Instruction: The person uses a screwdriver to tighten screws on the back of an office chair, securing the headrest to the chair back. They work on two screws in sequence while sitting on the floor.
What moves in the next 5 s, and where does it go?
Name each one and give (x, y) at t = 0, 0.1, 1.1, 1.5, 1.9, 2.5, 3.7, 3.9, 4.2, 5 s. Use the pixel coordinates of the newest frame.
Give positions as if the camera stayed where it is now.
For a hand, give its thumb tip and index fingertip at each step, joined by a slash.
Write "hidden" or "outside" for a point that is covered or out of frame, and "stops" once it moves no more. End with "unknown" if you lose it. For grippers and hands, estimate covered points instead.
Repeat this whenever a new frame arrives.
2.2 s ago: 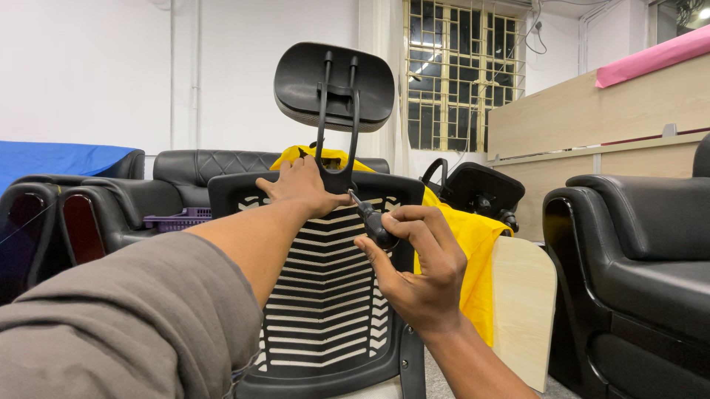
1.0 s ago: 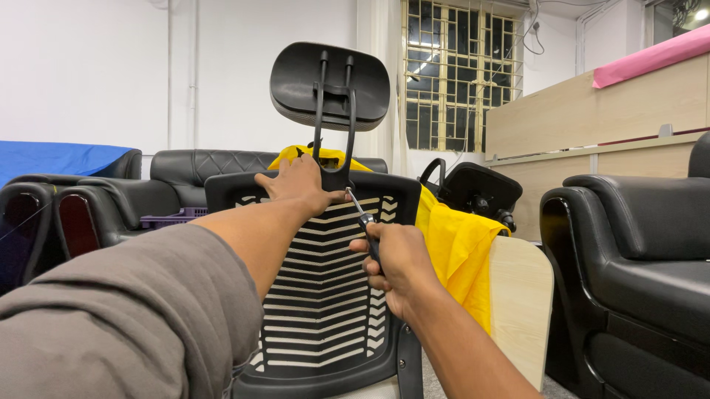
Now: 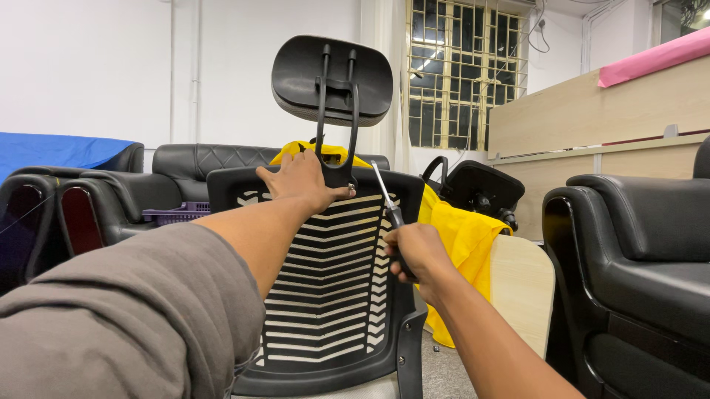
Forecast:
black-handled screwdriver: (394, 213) (381, 195) (370, 173) (372, 174) (374, 173) (407, 198) (451, 272) (462, 275) (469, 288) (535, 378)
black chair headrest: (333, 83) (334, 83) (333, 81) (333, 81) (334, 81) (360, 90) (392, 115) stops
small metal screw: (351, 186) (351, 186) hidden hidden hidden (378, 203) (421, 269) (431, 271) (439, 287) (512, 385)
left hand: (354, 197)/(308, 165) (356, 197)/(310, 163) (355, 196)/(310, 165) (354, 193)/(310, 163) (357, 196)/(310, 164) (352, 202)/(313, 159) (359, 202)/(312, 150) (363, 211)/(317, 160) (361, 267)/(327, 235) (473, 370)/(461, 351)
right hand: (389, 235)/(389, 246) (370, 213)/(374, 224) (353, 190)/(362, 202) (348, 183)/(357, 201) (354, 190)/(358, 202) (377, 213)/(383, 219) (422, 280)/(429, 287) (433, 282)/(438, 289) (443, 300)/(445, 305) (517, 394)/outside

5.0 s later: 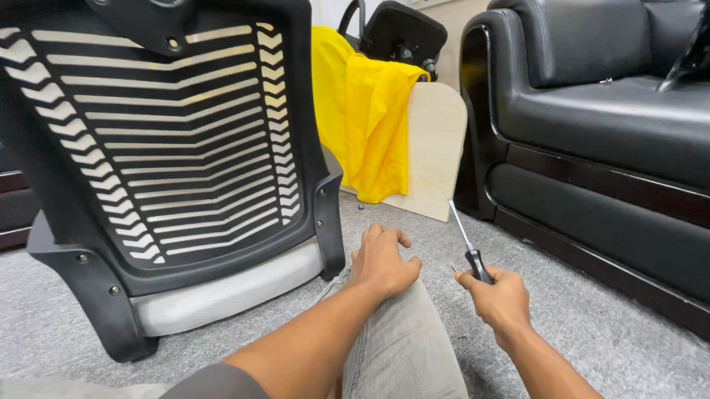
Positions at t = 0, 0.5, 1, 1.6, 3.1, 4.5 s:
black-handled screwdriver: (475, 260) (494, 310) (505, 318) (454, 245) (227, 67) hidden
left hand: (417, 262)/(405, 246) (431, 280)/(416, 257) (440, 295)/(427, 273) (413, 252)/(397, 231) (201, 75)/outside (196, 64)/(179, 12)
right hand: (458, 276)/(464, 288) (485, 328)/(495, 334) (493, 334)/(504, 347) (445, 260)/(448, 274) (241, 81)/(251, 66) outside

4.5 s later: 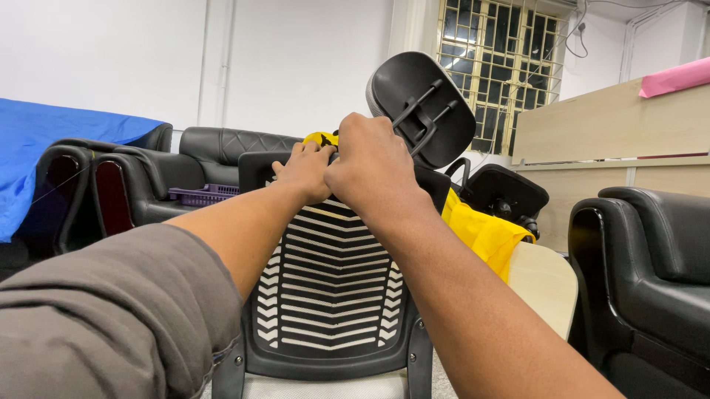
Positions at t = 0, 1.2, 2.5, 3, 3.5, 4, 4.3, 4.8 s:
black-handled screwdriver: hidden (343, 164) (356, 175) (368, 154) (354, 162) (343, 161) (344, 163) (352, 165)
left hand: (335, 186)/(332, 152) (342, 183)/(330, 154) (342, 179)/(331, 152) (351, 181)/(330, 154) (350, 174)/(332, 152) (345, 183)/(332, 156) (345, 179)/(331, 155) (339, 178)/(329, 153)
right hand: (342, 164)/(352, 155) (350, 176)/(352, 153) (334, 182)/(359, 144) (343, 161)/(375, 132) (340, 171)/(350, 130) (345, 183)/(340, 149) (345, 172)/(340, 139) (349, 178)/(350, 139)

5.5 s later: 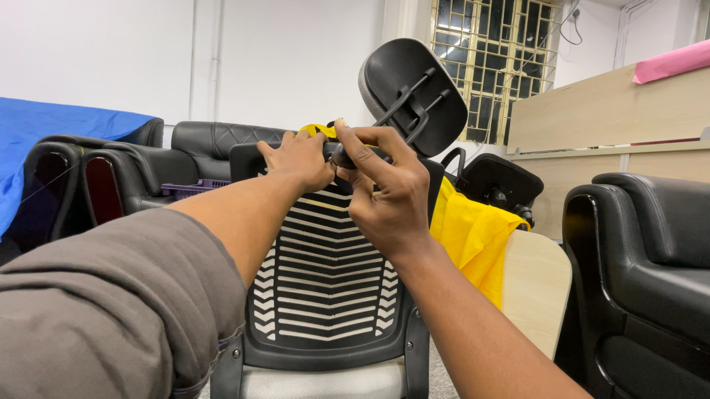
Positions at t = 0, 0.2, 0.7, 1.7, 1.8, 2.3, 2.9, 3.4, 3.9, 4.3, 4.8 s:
right hand: (349, 168)/(332, 122) (340, 174)/(341, 130) (337, 165)/(341, 125) (358, 161)/(344, 112) (350, 152)/(342, 103) (339, 160)/(345, 118) (351, 156)/(346, 110) (350, 162)/(338, 123) (358, 156)/(358, 108) (351, 156)/(344, 112) (342, 164)/(344, 123)

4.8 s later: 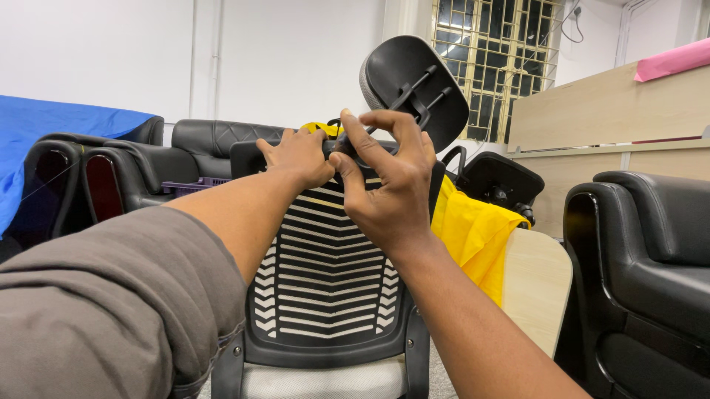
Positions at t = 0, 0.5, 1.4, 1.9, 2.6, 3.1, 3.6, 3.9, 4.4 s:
black-handled screwdriver: (344, 145) (361, 149) (355, 171) (364, 149) (367, 152) (364, 151) (355, 148) (352, 145) (346, 148)
right hand: (342, 162)/(343, 121) (340, 150)/(373, 131) (326, 179)/(375, 175) (333, 151)/(378, 140) (345, 151)/(387, 155) (342, 153)/(382, 157) (334, 153)/(370, 144) (358, 150)/(355, 124) (359, 158)/(348, 121)

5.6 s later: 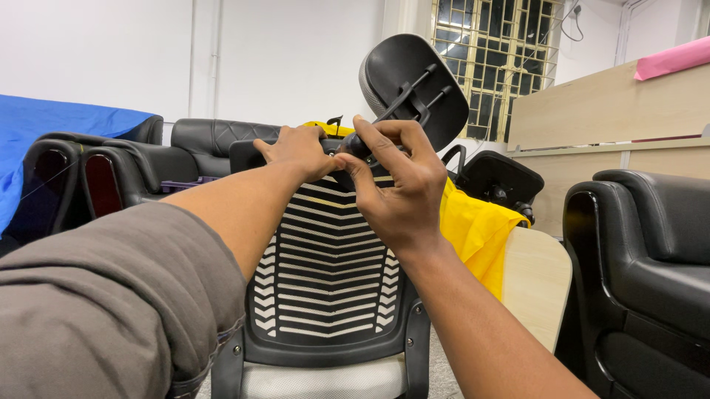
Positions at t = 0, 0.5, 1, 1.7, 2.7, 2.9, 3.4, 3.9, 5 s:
right hand: (345, 156)/(357, 116) (350, 157)/(359, 124) (355, 160)/(362, 130) (350, 160)/(361, 128) (343, 160)/(361, 123) (338, 168)/(349, 129) (349, 161)/(358, 118) (357, 164)/(351, 121) (341, 172)/(349, 134)

